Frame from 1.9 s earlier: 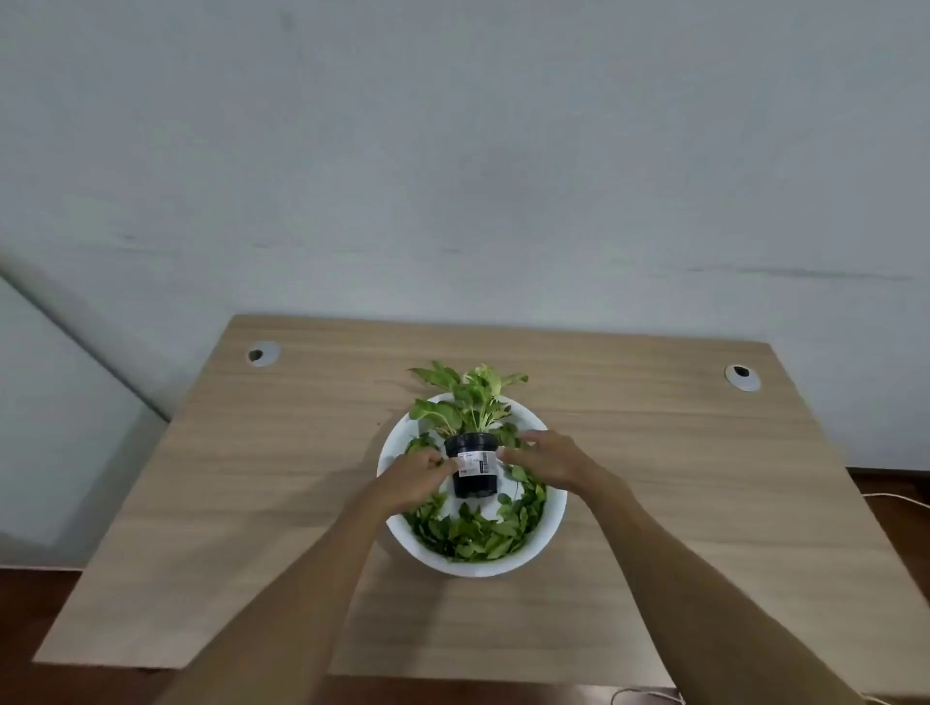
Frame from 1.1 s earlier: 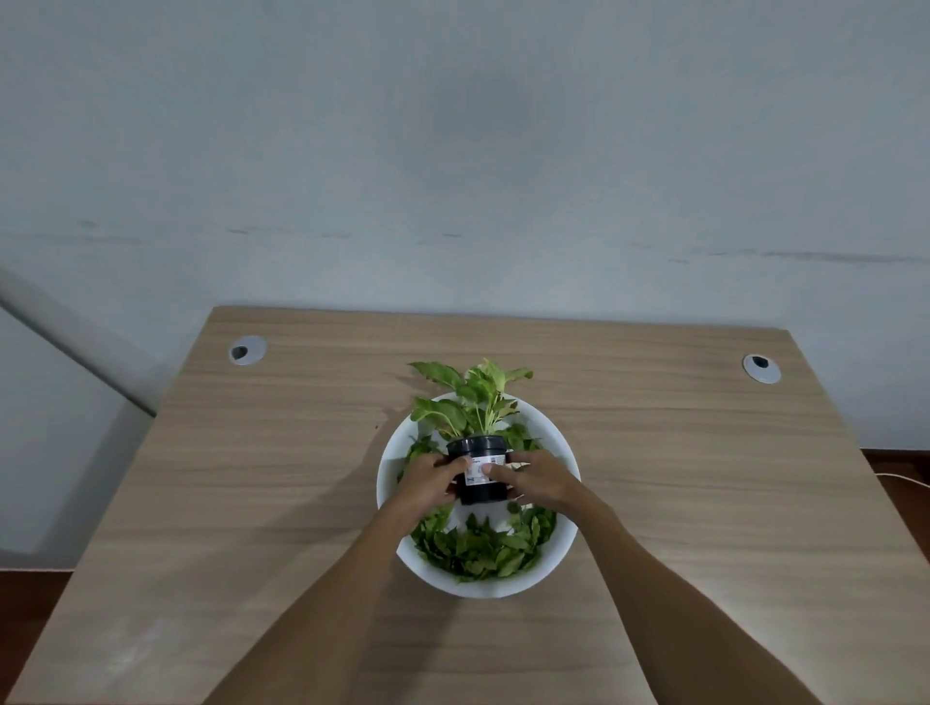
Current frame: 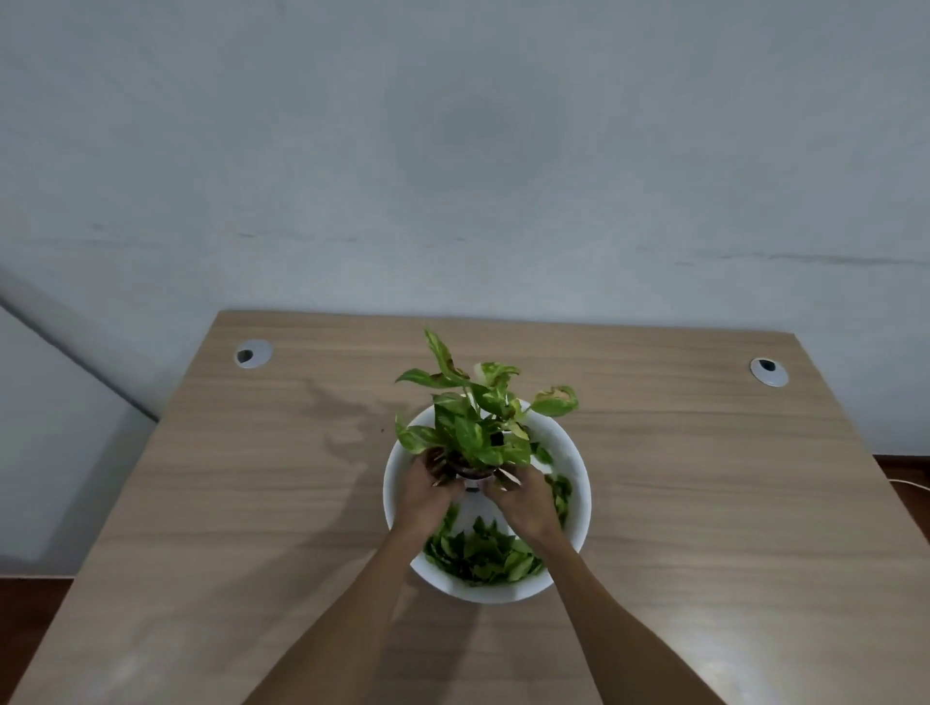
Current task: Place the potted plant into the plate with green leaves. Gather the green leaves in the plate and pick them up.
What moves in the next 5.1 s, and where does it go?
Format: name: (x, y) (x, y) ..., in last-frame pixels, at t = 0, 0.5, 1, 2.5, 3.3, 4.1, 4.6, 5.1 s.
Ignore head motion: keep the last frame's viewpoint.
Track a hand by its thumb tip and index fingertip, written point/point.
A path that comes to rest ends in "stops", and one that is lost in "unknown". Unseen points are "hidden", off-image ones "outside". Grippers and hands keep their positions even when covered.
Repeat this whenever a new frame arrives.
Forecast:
green plant in a small black pot: (475, 430) (479, 441) (494, 450) stops
round white plate: (487, 499) (487, 499) (487, 499) (487, 499) (498, 507) (524, 503) stops
large bunch of loose green leaves: (482, 555) (482, 555) (482, 555) (468, 554) (517, 557) (570, 534) (572, 544) (567, 542)
left hand: (461, 490)/(460, 462) (472, 482)/(465, 469) (431, 499)/(443, 454) (444, 531)/(456, 501) (400, 532)/(406, 529) (444, 556)/(446, 550) (443, 551)/(435, 544) (436, 546)/(435, 541)
right hand: (482, 483)/(480, 464) (489, 488)/(488, 477) (529, 486)/(529, 459) (487, 519)/(493, 487) (468, 554)/(467, 516) (449, 560)/(445, 500) (522, 595)/(478, 560) (446, 552)/(442, 502)

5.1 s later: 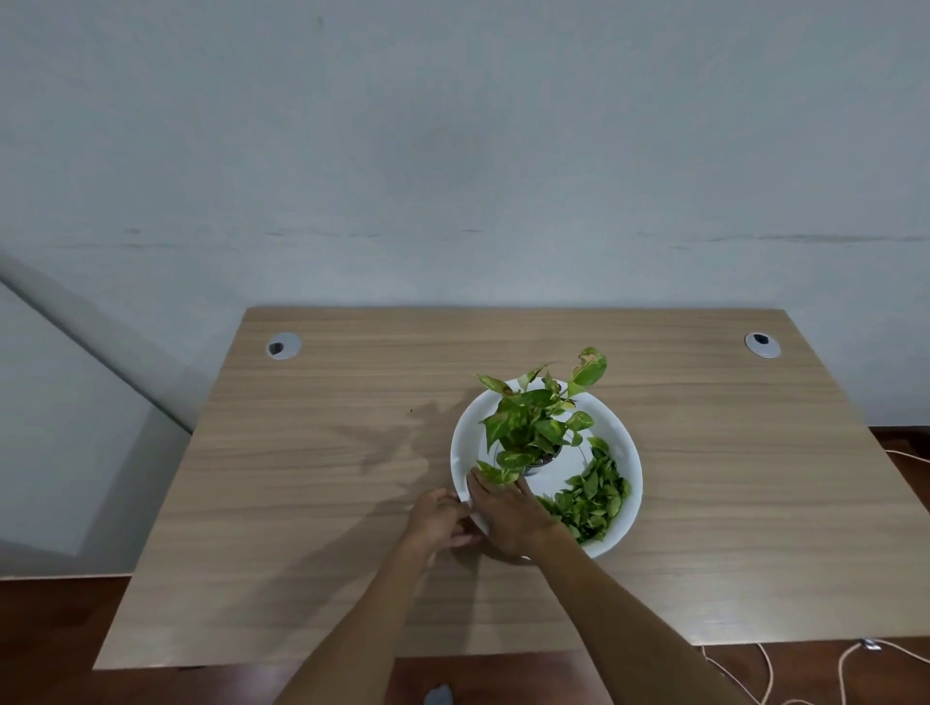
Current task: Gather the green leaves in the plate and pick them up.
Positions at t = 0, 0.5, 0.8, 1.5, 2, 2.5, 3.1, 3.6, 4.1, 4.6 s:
round white plate: (546, 470) (543, 471) (543, 469) (515, 464) (508, 457) (506, 447) (516, 464) stops
large bunch of loose green leaves: (591, 497) (592, 495) (593, 497) (532, 507) (524, 497) (520, 487) (526, 500) stops
left hand: (473, 507)/(471, 503) (468, 499)/(465, 499) (483, 512)/(476, 509) (460, 495)/(451, 491) (465, 492)/(463, 496) (454, 479)/(449, 485) (468, 488)/(441, 489) (514, 488)/(509, 477) (498, 484)/(484, 483) (509, 524)/(504, 463)
right hand: (481, 512)/(474, 469) (540, 541)/(502, 515) (533, 535)/(503, 514) (594, 453)/(564, 425) (561, 445)/(541, 401) (588, 461)/(561, 445) (579, 471)/(560, 445) (542, 492)/(544, 491) (563, 494)/(568, 485) (528, 529)/(530, 462)

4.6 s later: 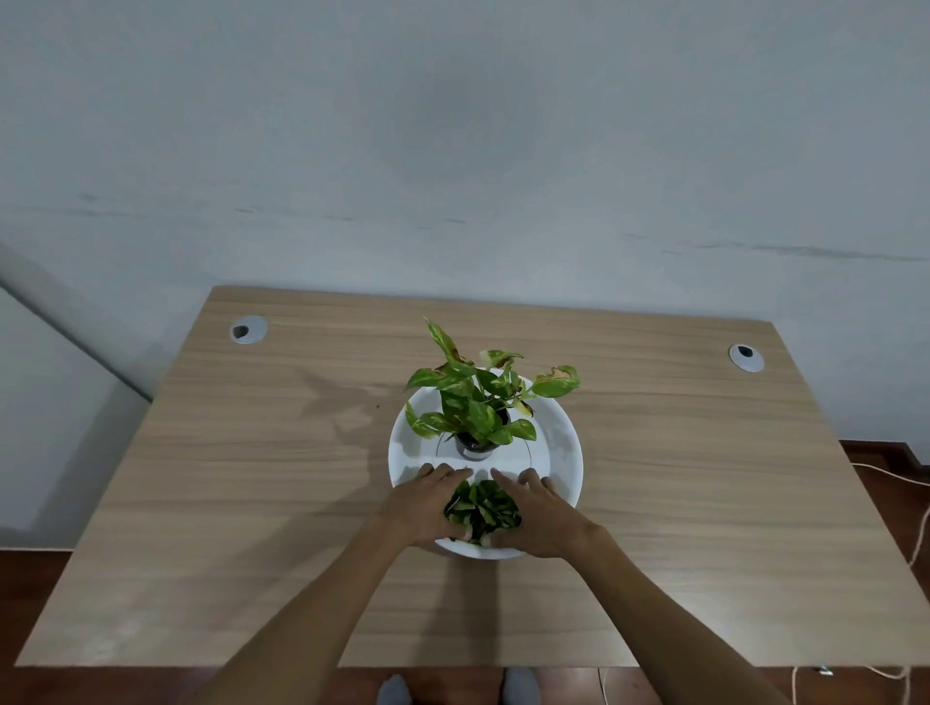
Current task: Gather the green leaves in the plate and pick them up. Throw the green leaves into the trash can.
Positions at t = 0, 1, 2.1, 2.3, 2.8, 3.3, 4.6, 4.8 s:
large bunch of loose green leaves: (481, 507) (486, 510) (497, 484) (495, 482) (498, 474) (503, 476) (322, 491) (224, 496)
left hand: (467, 534)/(468, 468) (461, 509)/(464, 504) (482, 492)/(474, 493) (480, 491)/(470, 494) (476, 491)/(472, 497) (447, 496)/(459, 512) (263, 515)/(246, 521) (130, 526)/(118, 537)
right hand: (486, 541)/(496, 469) (527, 512)/(508, 513) (541, 500)/(521, 496) (540, 497)/(522, 494) (542, 488)/(528, 489) (543, 491)/(532, 489) (339, 509)/(335, 534) (220, 515)/(204, 535)

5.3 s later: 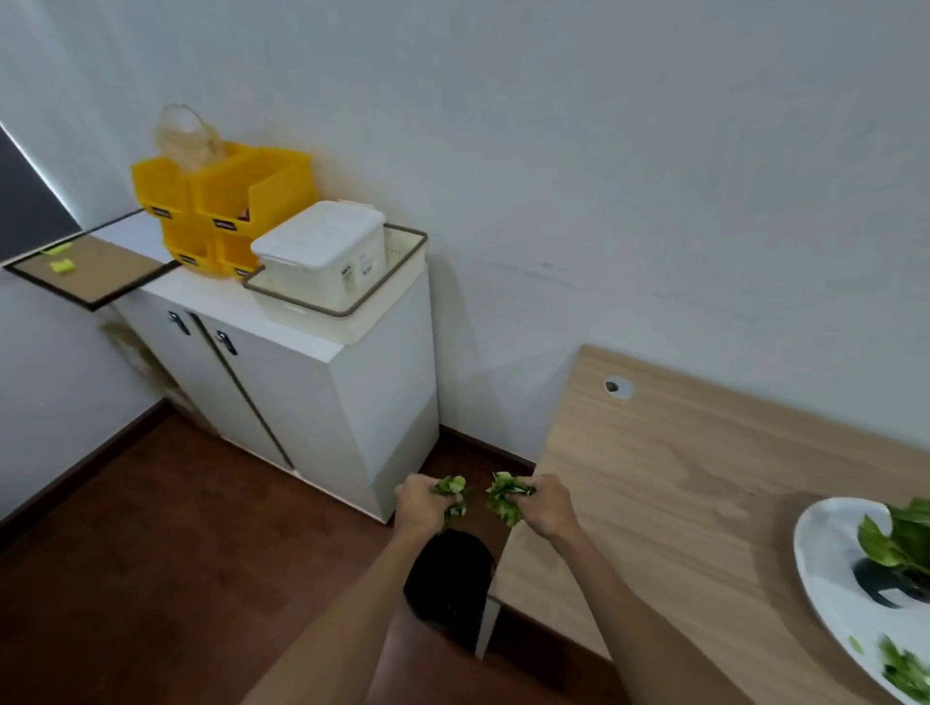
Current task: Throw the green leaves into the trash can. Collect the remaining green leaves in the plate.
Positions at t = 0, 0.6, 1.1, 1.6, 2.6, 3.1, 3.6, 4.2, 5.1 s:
large bunch of loose green leaves: (481, 496) (428, 538) (441, 594) (455, 594) (450, 594) (450, 594) hidden hidden hidden
left hand: (464, 497)/(457, 496) (407, 528)/(403, 546) (423, 570)/(424, 575) (441, 567)/(437, 567) (418, 539)/(419, 544) (400, 463)/(399, 470) (488, 381)/(484, 390) (782, 555)/(756, 535) (842, 615)/(839, 620)
right hand: (505, 498)/(503, 493) (450, 518)/(432, 518) (456, 576)/(456, 564) (454, 571)/(458, 558) (428, 551)/(453, 543) (421, 456)/(451, 443) (515, 396)/(545, 368) (895, 603)/(900, 536) outside

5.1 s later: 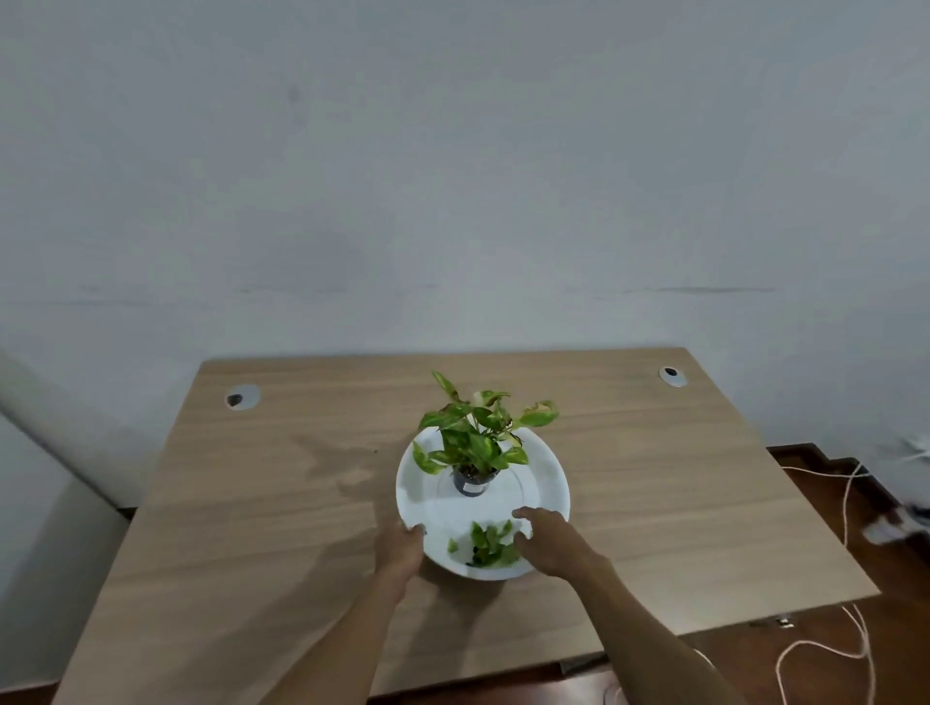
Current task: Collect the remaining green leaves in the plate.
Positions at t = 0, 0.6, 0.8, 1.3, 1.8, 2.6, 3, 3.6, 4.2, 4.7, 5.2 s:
small bunch of loose green leaves: (493, 545) (474, 539) (476, 540) (482, 540) (496, 536) (473, 535) (475, 545) (489, 541) (447, 481) (416, 525) (405, 537)
left hand: (419, 532)/(424, 535) (427, 509)/(424, 502) (425, 508)/(424, 499) (425, 506)/(415, 502) (425, 507)/(416, 502) (424, 508)/(422, 501) (423, 508)/(421, 502) (422, 505)/(424, 504) (417, 478)/(443, 455) (412, 503)/(426, 480) (405, 513)/(423, 492)
right hand: (516, 535)/(515, 513) (479, 515)/(466, 495) (446, 521)/(431, 493) (497, 517)/(474, 502) (539, 519)/(527, 501) (492, 541)/(465, 511) (502, 543)/(461, 527) (500, 535)/(485, 538) (456, 484)/(433, 486) (443, 510)/(406, 518) (452, 484)/(435, 484)

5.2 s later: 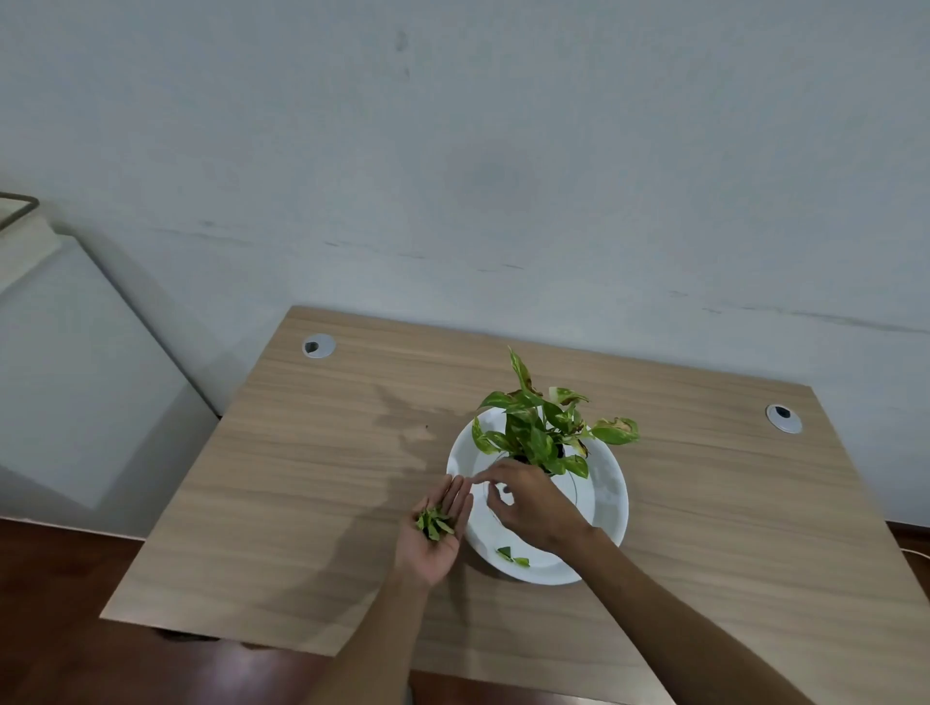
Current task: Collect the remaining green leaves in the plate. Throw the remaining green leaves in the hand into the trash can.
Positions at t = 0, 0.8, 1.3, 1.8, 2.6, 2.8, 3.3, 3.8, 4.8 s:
small bunch of loose green leaves: (433, 523) (437, 542) (441, 530) (447, 525) (318, 586) (256, 595) (72, 612) (87, 590) (161, 561)
left hand: (437, 501)/(460, 483) (445, 518)/(471, 502) (441, 510)/(465, 500) (445, 503)/(463, 492) (311, 566)/(333, 541) (246, 576)/(272, 552) (60, 587)/(88, 561) (74, 574)/(96, 550) (129, 556)/(141, 571)
right hand: (488, 487)/(471, 482) (530, 555)/(518, 557) (478, 505)/(464, 500) (474, 501)/(450, 496) (393, 531)/(368, 504) (338, 557)/(300, 537) (136, 539)/(140, 530) (128, 531)/(169, 532) (146, 521)/(169, 526)

